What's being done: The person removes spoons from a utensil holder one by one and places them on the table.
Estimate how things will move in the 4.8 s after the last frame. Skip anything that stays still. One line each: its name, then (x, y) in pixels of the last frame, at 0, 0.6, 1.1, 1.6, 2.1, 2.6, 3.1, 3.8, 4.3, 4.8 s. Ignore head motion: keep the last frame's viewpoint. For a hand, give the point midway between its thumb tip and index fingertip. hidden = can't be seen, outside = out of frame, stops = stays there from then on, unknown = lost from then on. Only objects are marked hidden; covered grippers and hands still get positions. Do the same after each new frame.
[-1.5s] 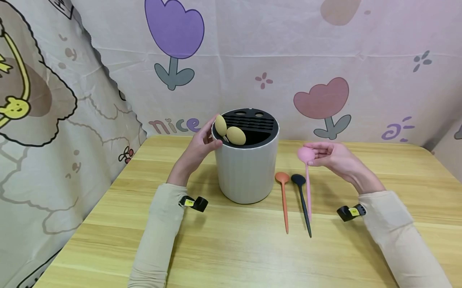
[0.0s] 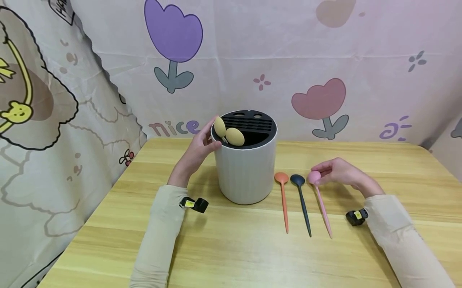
right hand: (310, 178) (311, 181) (311, 180) (310, 178) (310, 175) (309, 162) (291, 134) (244, 123) (234, 136) (232, 137)

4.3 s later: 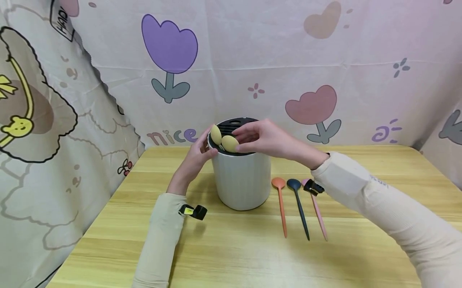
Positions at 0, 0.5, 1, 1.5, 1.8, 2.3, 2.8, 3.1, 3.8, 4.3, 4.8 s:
yellow spoon: (230, 144) (229, 143) (232, 141) (241, 129) (244, 122) (247, 116) (258, 94) (261, 92) (268, 136) (286, 165) (297, 187)
right hand: (230, 142) (228, 143) (231, 141) (238, 121) (243, 112) (246, 98) (259, 70) (260, 65) (264, 109) (279, 141) (289, 160)

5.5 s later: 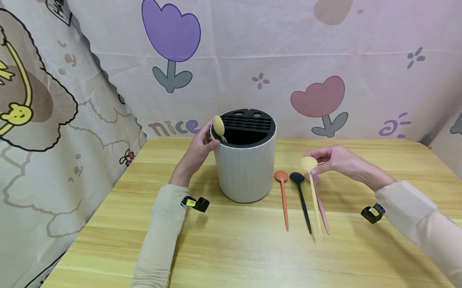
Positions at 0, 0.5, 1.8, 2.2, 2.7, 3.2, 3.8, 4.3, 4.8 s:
yellow spoon: (313, 190) (322, 191) (335, 197) stops
right hand: (305, 165) (313, 165) (324, 174) (326, 173) (325, 176) (326, 176) (325, 170) (315, 142) (293, 123)

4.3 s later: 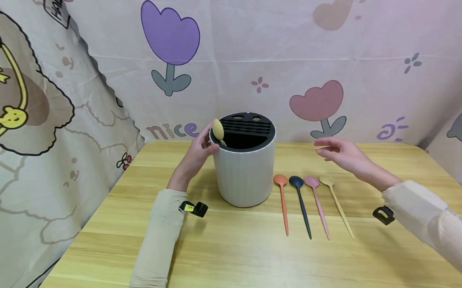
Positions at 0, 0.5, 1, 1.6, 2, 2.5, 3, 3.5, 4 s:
white spoon: hidden hidden hidden hidden hidden (223, 130) (228, 128) (233, 128) (238, 119)
right hand: (314, 146) (292, 127) (260, 124) (225, 122) (216, 126) (213, 123) (217, 128) (226, 118) (233, 106)

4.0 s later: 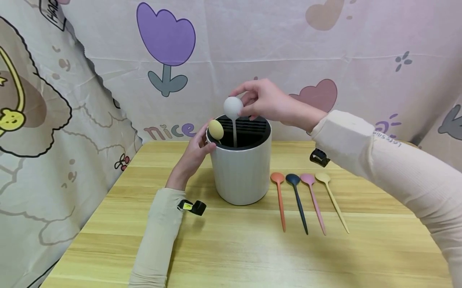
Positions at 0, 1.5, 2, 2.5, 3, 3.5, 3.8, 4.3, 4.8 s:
white spoon: (234, 118) (252, 102) (263, 86) (275, 91) (280, 134) (285, 174) (291, 178) (301, 184) (316, 187)
right hand: (229, 105) (248, 80) (267, 56) (276, 62) (277, 108) (279, 148) (285, 154) (294, 159) (310, 161)

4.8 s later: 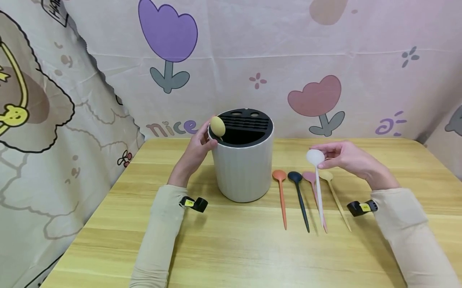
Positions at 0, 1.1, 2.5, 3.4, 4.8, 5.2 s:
white spoon: (318, 185) (353, 193) (352, 196) stops
right hand: (312, 159) (343, 170) (338, 176) (339, 177) (275, 121) (250, 113)

